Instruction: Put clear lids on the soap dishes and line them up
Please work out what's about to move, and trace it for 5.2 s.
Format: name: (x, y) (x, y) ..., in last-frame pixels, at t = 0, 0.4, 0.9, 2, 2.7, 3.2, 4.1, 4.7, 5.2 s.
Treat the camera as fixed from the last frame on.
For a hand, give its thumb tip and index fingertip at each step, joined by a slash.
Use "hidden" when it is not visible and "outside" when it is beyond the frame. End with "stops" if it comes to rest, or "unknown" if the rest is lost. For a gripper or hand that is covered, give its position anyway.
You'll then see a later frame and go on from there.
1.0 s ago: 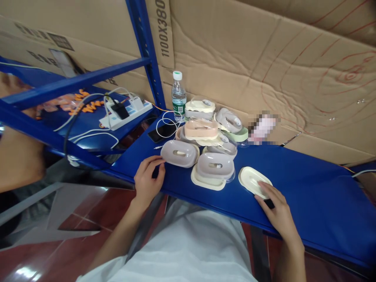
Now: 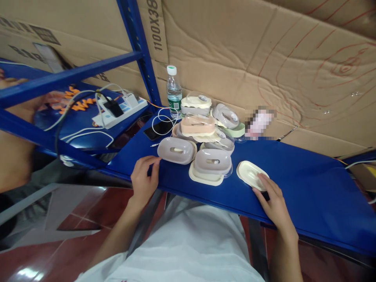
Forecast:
grey slotted soap dish tray: (213, 162) (212, 162) (256, 173) stops
clear lid with sticker: (223, 170) (223, 170) (223, 170) (223, 170) (223, 170) (216, 167) (240, 166) (261, 168) (257, 168)
cream soap dish base: (206, 176) (206, 176) (206, 176) (206, 176) (206, 172) (207, 172) (206, 174) (214, 169) (213, 171)
left hand: (156, 164)/(159, 161) (173, 200)/(171, 199) (212, 200)/(214, 198) (164, 197)/(199, 177) (204, 192)/(206, 186) (204, 190)/(207, 185) (199, 187)/(210, 184) (207, 182)/(217, 181) (212, 185)/(217, 181)
right hand: (256, 190)/(258, 176) (220, 180)/(214, 166) (259, 186)/(258, 178) (295, 177)/(261, 158) (227, 188)/(222, 176) (226, 184)/(224, 170) (237, 183)/(238, 169) (263, 186)/(269, 172) (259, 187)/(265, 174)

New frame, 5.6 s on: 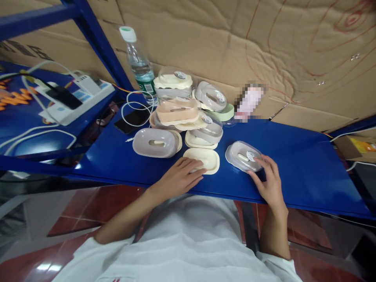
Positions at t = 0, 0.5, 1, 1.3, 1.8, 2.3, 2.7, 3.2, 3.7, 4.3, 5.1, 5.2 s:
grey slotted soap dish tray: (244, 157) (238, 179) (261, 162) (285, 131) stops
clear lid with sticker: (246, 155) (239, 177) (262, 160) (285, 129) stops
cream soap dish base: (201, 161) (199, 161) (199, 161) (199, 161) (203, 165) (202, 164) (204, 163) (204, 179) hidden hidden hidden hidden
grey slotted soap dish tray: (154, 143) (154, 143) (154, 143) (154, 143) (156, 143) (158, 144) (176, 158) (199, 163) (206, 166) stops
left hand: (200, 177)/(206, 171) (227, 193)/(232, 175) (209, 185)/(219, 173) (195, 175)/(199, 168) (163, 165)/(169, 157) (150, 159)/(154, 150) (166, 171)/(170, 166) (193, 176)/(198, 171) (205, 182)/(207, 175) (203, 181)/(209, 172) stops
right hand: (250, 172)/(254, 159) (244, 193)/(245, 174) (266, 172)/(271, 155) (265, 157)/(267, 143) (221, 181)/(213, 170) (215, 182)/(209, 171) (216, 181)/(209, 171) (224, 182)/(223, 171) (220, 181)/(212, 171) (222, 179)/(215, 170) (204, 141)/(197, 116) (190, 124)/(184, 97)

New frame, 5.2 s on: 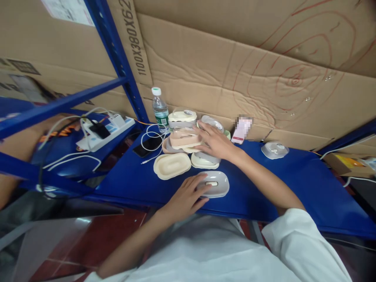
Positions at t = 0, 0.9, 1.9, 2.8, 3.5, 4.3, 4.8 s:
grey slotted soap dish tray: (211, 184) (211, 184) (212, 182) (214, 181) (274, 160) stops
clear lid with sticker: hidden (197, 138) (213, 180) (214, 179) (275, 158) stops
pink slotted soap dish tray: (184, 139) (187, 139) (188, 138) (188, 138) (188, 138) (184, 139) (232, 167)
left hand: (207, 198)/(213, 187) (206, 197)/(211, 188) (204, 195)/(205, 172) (205, 194)/(206, 175) (203, 192)/(207, 188) (198, 188)/(202, 184) (174, 180)/(180, 174)
right hand: (197, 147)/(192, 127) (195, 135)/(192, 126) (220, 197)/(217, 182) (225, 198)/(219, 184) (279, 165)/(279, 153) (189, 141)/(185, 137) (240, 182)/(236, 173)

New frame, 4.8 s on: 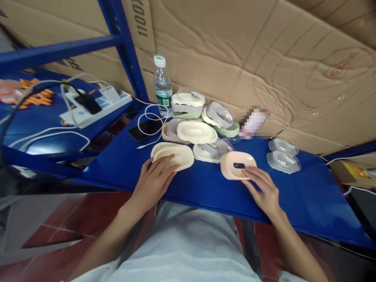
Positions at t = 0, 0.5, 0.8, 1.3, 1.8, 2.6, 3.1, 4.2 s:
pink slotted soap dish tray: (239, 165) (227, 186) (213, 184) (211, 183) (215, 188) (223, 190) (319, 194) (310, 162)
cream soap dish base: (175, 157) (210, 188) hidden hidden hidden hidden hidden hidden
clear lid with sticker: (220, 149) (220, 149) (220, 149) (220, 149) (230, 172) (226, 187) (321, 193) (311, 161)
cream soap dish base: (162, 149) (162, 149) (162, 149) (162, 149) (162, 149) (162, 149) (162, 149) (196, 172)
left hand: (173, 172)/(179, 166) (205, 203)/(212, 183) (202, 199)/(210, 183) (199, 199)/(208, 181) (200, 201)/(204, 172) (197, 197)/(204, 182) (174, 173)/(179, 167) (189, 184)/(194, 179)
right hand: (244, 182)/(243, 172) (231, 202)/(230, 193) (219, 204)/(211, 194) (233, 179)/(241, 157) (238, 190)/(238, 172) (238, 207)/(236, 193) (325, 198)/(330, 197) (198, 146)/(196, 136)

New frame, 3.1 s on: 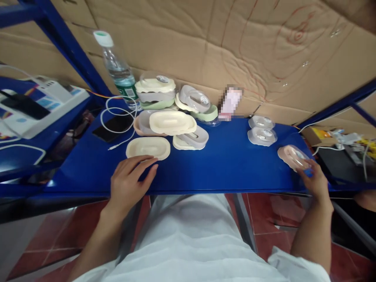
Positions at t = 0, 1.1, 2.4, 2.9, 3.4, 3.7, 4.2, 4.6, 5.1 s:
pink slotted soap dish tray: (293, 158) (284, 131) stops
clear lid with sticker: (294, 157) (285, 130) stops
cream soap dish base: (148, 149) (180, 160) (209, 167) (187, 172) hidden hidden hidden hidden hidden
grey slotted soap dish tray: (192, 138) hidden (196, 134) (197, 159) (186, 164) (188, 165) (188, 166) (187, 166) (181, 167)
clear lid with sticker: (196, 98) (196, 98) (196, 98) (196, 98) (196, 98) (196, 97) (195, 98) (193, 146) (183, 165)
cream soap dish base: (173, 123) (173, 122) (146, 153) stops
left hand: (154, 166)/(159, 159) (174, 173)/(178, 168) (196, 176)/(199, 172) (177, 177)/(181, 161) (177, 178)/(183, 171) (176, 178)/(183, 171) (176, 178)/(184, 171) (177, 179)/(179, 160) (179, 180)/(176, 155)
right hand: (298, 160)/(302, 159) (176, 135)/(173, 124) (202, 141)/(198, 135) (208, 175)/(201, 168) (202, 177)/(193, 172) (197, 119)/(200, 91) (195, 117)/(190, 86) (191, 166)/(183, 132) (176, 181)/(177, 153)

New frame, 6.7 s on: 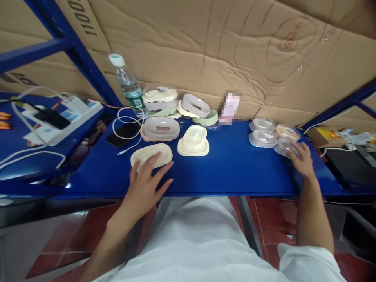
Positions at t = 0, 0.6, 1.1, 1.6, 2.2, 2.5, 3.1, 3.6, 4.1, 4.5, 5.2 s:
cream soap dish base: (152, 156) (190, 178) (172, 166) (173, 160) (174, 161) (175, 164) hidden hidden hidden hidden hidden
cream soap dish base: (195, 137) (193, 135) (207, 142) stops
cream soap dish base: (193, 148) (191, 147) (206, 153) stops
grey slotted soap dish tray: (196, 106) (196, 106) (196, 106) (188, 103) (192, 100) (183, 137) (177, 164) stops
clear lid with sticker: (161, 94) (161, 94) (161, 94) (161, 94) (161, 94) (161, 94) (161, 94) (161, 94) (181, 96) (174, 162) (175, 163)
left hand: (167, 175)/(169, 162) (181, 191)/(182, 179) (166, 179)/(167, 169) (167, 173)/(168, 166) (168, 174)/(168, 168) (170, 176)/(161, 155) (170, 178)/(171, 165) (170, 177)/(171, 165) (170, 176)/(166, 158) (170, 179)/(156, 152) (171, 180)/(165, 156)
right hand: (290, 147)/(294, 143) (199, 161)/(191, 153) (211, 145)/(214, 149) (173, 108)/(174, 91) (189, 100)/(192, 99) (181, 145)/(177, 141) (189, 172)/(178, 171) (162, 106)/(156, 79) (171, 106)/(168, 93) (181, 176)/(171, 164) (185, 173)/(173, 156)

